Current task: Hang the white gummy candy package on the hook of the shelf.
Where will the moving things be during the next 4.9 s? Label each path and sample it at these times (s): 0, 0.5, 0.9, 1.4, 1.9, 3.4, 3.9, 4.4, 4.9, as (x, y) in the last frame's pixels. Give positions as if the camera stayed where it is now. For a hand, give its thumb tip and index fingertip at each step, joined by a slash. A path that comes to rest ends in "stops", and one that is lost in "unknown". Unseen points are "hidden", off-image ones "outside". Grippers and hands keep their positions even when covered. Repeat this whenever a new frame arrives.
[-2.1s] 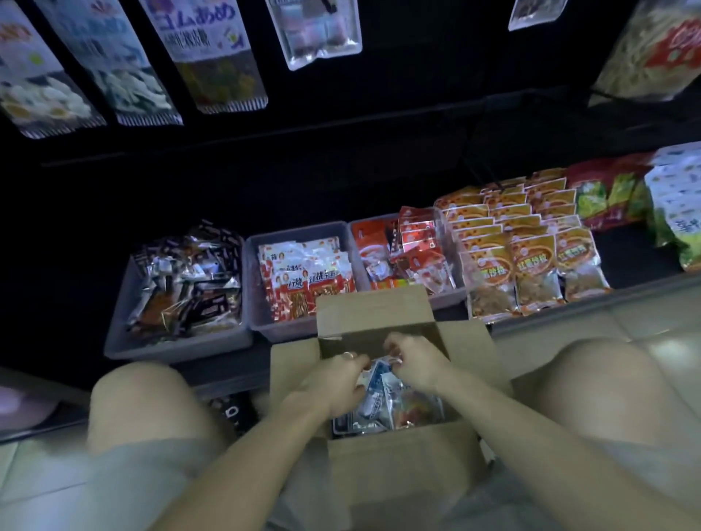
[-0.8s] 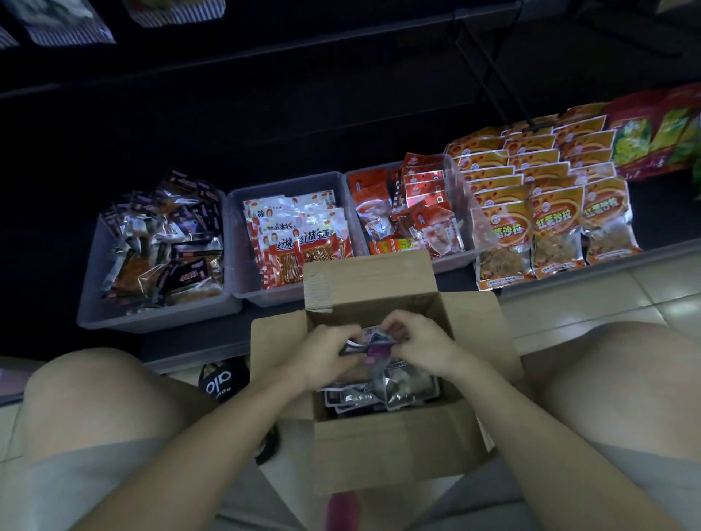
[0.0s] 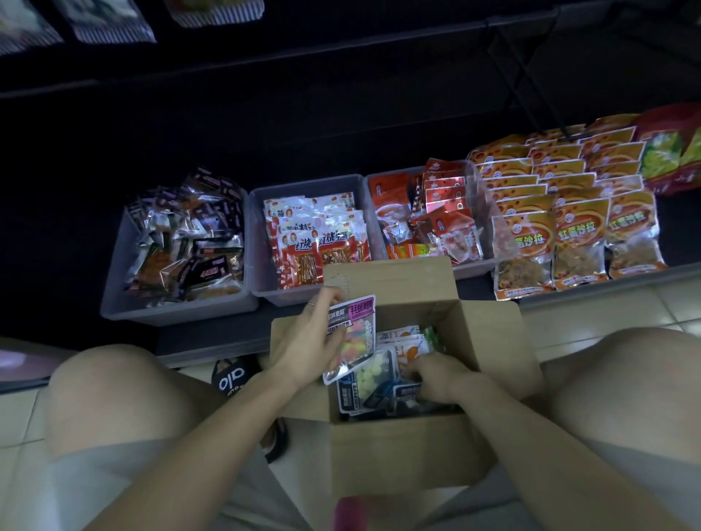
pink-label gummy worm package: (350, 337) (362, 273) (362, 206) outside hidden hidden hidden hidden hidden
blue-label white gummy package: (407, 394) (423, 338) (402, 275) (345, 129) hidden hidden hidden hidden hidden
blue-label white gummy package: (385, 340) (382, 300) (367, 195) (279, 13) hidden hidden hidden outside hidden
left hand: (343, 326)/(344, 307) (362, 280)/(360, 288) (399, 253)/(395, 217) unknown
right hand: (419, 391)/(404, 374) (431, 320)/(415, 309) (409, 231)/(396, 213) unknown

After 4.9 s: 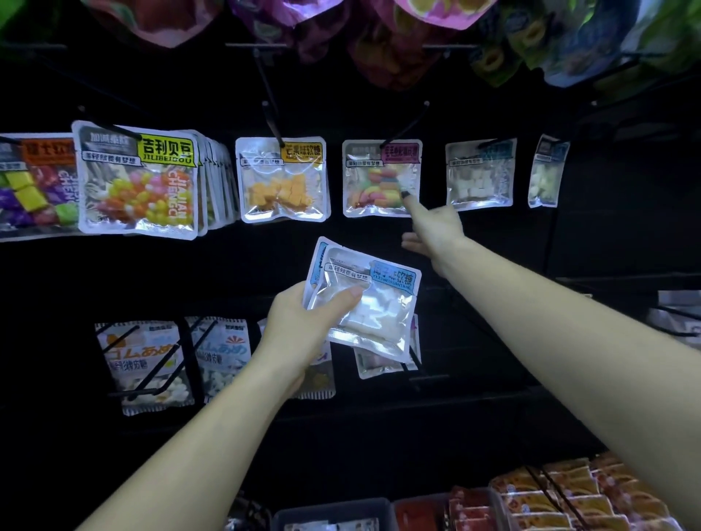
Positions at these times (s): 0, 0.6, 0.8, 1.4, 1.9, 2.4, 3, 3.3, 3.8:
blue-label white gummy package: (365, 301) (530, 285) (634, 286) outside outside (627, 162) (605, 152) stops
blue-label white gummy package: (317, 269) (364, 245) (400, 250) (481, 290) (494, 284) (487, 272) (476, 260) (510, 255) (584, 163)
left hand: (360, 290)/(354, 291) (423, 261)/(409, 261) (431, 254)/(439, 260) (460, 272)/(473, 272) (474, 264)/(486, 262) (466, 254)/(479, 249) (465, 238)/(462, 241) (506, 212)/(487, 217) (546, 181)/(529, 177)
right hand: (403, 193)/(414, 216) (441, 285)/(445, 280) (487, 283)/(478, 280) (618, 161)/(607, 144) (604, 166)/(588, 154) (525, 175)/(536, 174) (515, 194)/(524, 203) (530, 229)/(512, 228) (614, 167)/(606, 152)

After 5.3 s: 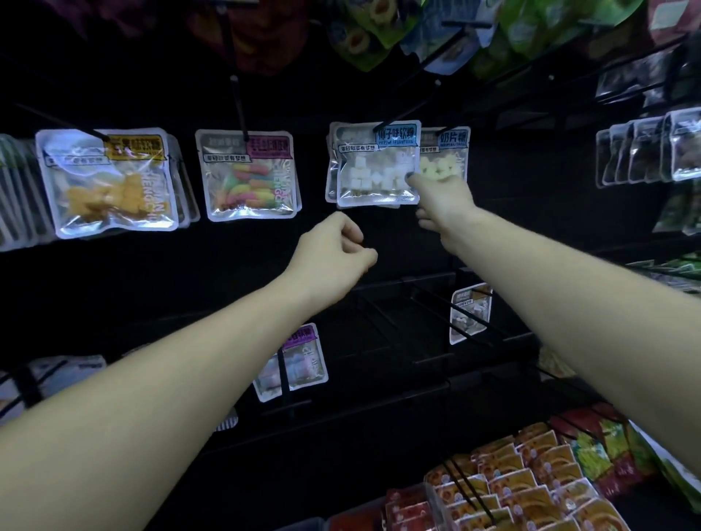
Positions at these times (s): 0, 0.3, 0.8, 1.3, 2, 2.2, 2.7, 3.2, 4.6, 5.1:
milk tablet candy package: hidden hidden outside outside outside outside outside outside (621, 116) (604, 102)
milk tablet candy package: hidden hidden hidden hidden hidden hidden hidden outside (489, 313) (497, 328)
left hand: (371, 253)/(362, 243) (404, 381)/(407, 372) outside outside outside outside outside outside (470, 282)/(487, 287) (477, 295)/(491, 311)
right hand: (408, 174)/(420, 186) (447, 250)/(455, 242) outside outside outside outside outside outside (575, 142)/(568, 129) (560, 134)/(549, 123)

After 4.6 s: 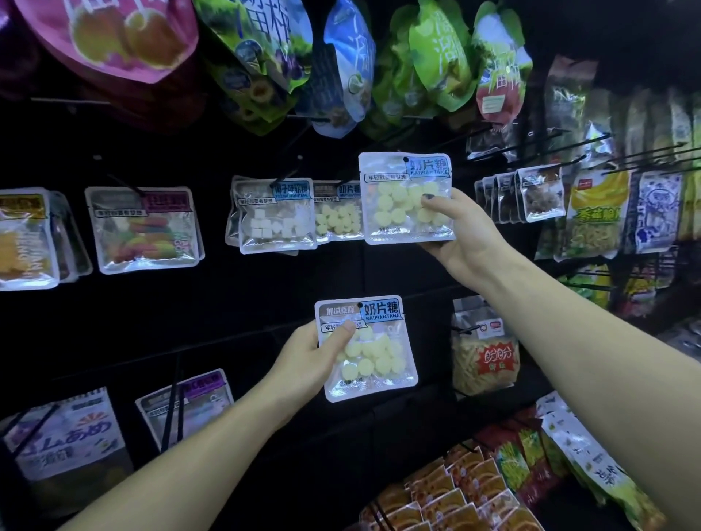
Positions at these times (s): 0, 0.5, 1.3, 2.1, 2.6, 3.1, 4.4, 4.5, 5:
milk tablet candy package: (406, 198) (397, 187) (372, 207) (339, 215) (339, 215) (339, 215) (339, 215) (339, 215) hidden
milk tablet candy package: (366, 347) (374, 360) (375, 363) (376, 362) (363, 337) (396, 209) (385, 199) (379, 200) (346, 206)
left hand: (348, 321)/(365, 324) (356, 332)/(371, 345) (357, 335)/(371, 346) (355, 333)/(370, 344) (343, 316)/(360, 324) (351, 240)/(347, 248) (351, 225)/(347, 231) (336, 235)/(328, 236) (275, 265)/(243, 223)
right hand: (422, 202)/(417, 192) (413, 195)/(405, 186) (387, 207)/(394, 209) (362, 225)/(381, 238) (383, 330)/(370, 330) (421, 217)/(408, 203) (396, 201)/(398, 194) (388, 204)/(393, 199) (356, 209)/(369, 218)

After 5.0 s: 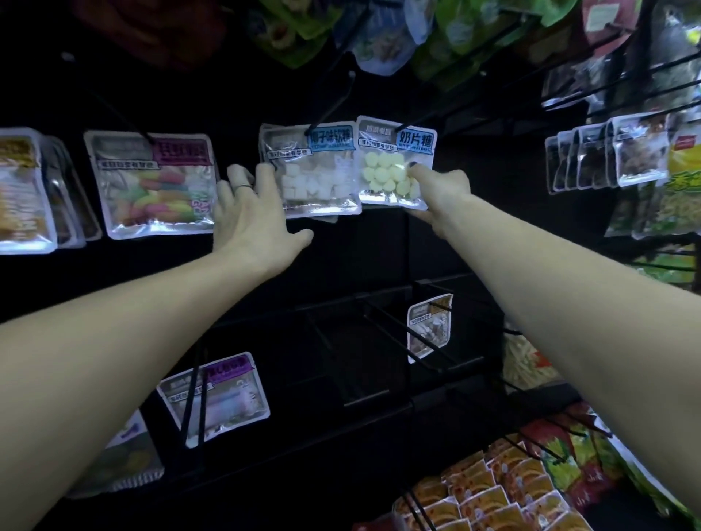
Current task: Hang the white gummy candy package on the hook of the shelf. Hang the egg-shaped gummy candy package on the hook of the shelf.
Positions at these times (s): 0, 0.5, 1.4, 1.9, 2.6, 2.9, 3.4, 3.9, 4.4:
left hand: (309, 232)/(271, 181) (305, 212)/(260, 144) (283, 170)/(259, 140) (278, 171)/(265, 146) (270, 284)/(239, 217) outside outside outside outside
right hand: (406, 166)/(420, 179) (364, 168)/(376, 165) (338, 178)/(356, 147) (335, 188)/(343, 158) (346, 260)/(373, 233) outside/(322, 525) outside outside outside

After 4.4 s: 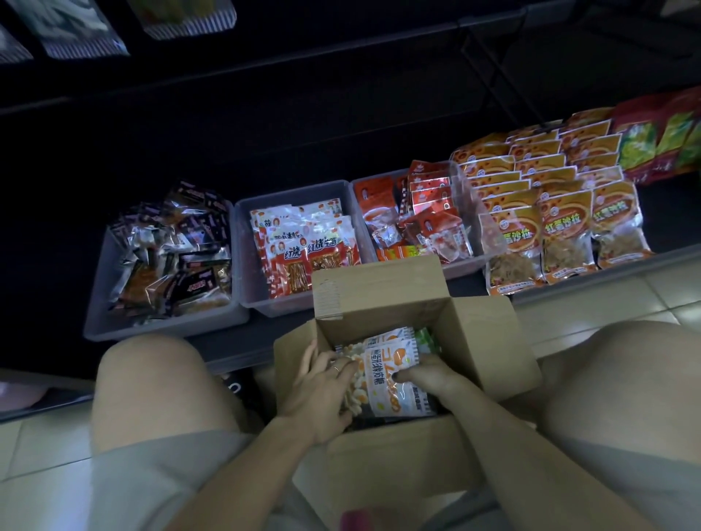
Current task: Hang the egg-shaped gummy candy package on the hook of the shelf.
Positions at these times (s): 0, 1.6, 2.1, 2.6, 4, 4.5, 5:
egg-shaped gummy candy package: (383, 376) outside outside outside outside outside outside
bunch of egg-shaped gummy candy packages: (382, 381) outside outside outside outside outside outside
left hand: (352, 406)/(358, 353) outside unknown
right hand: (389, 384)/(397, 371) outside outside outside outside outside outside

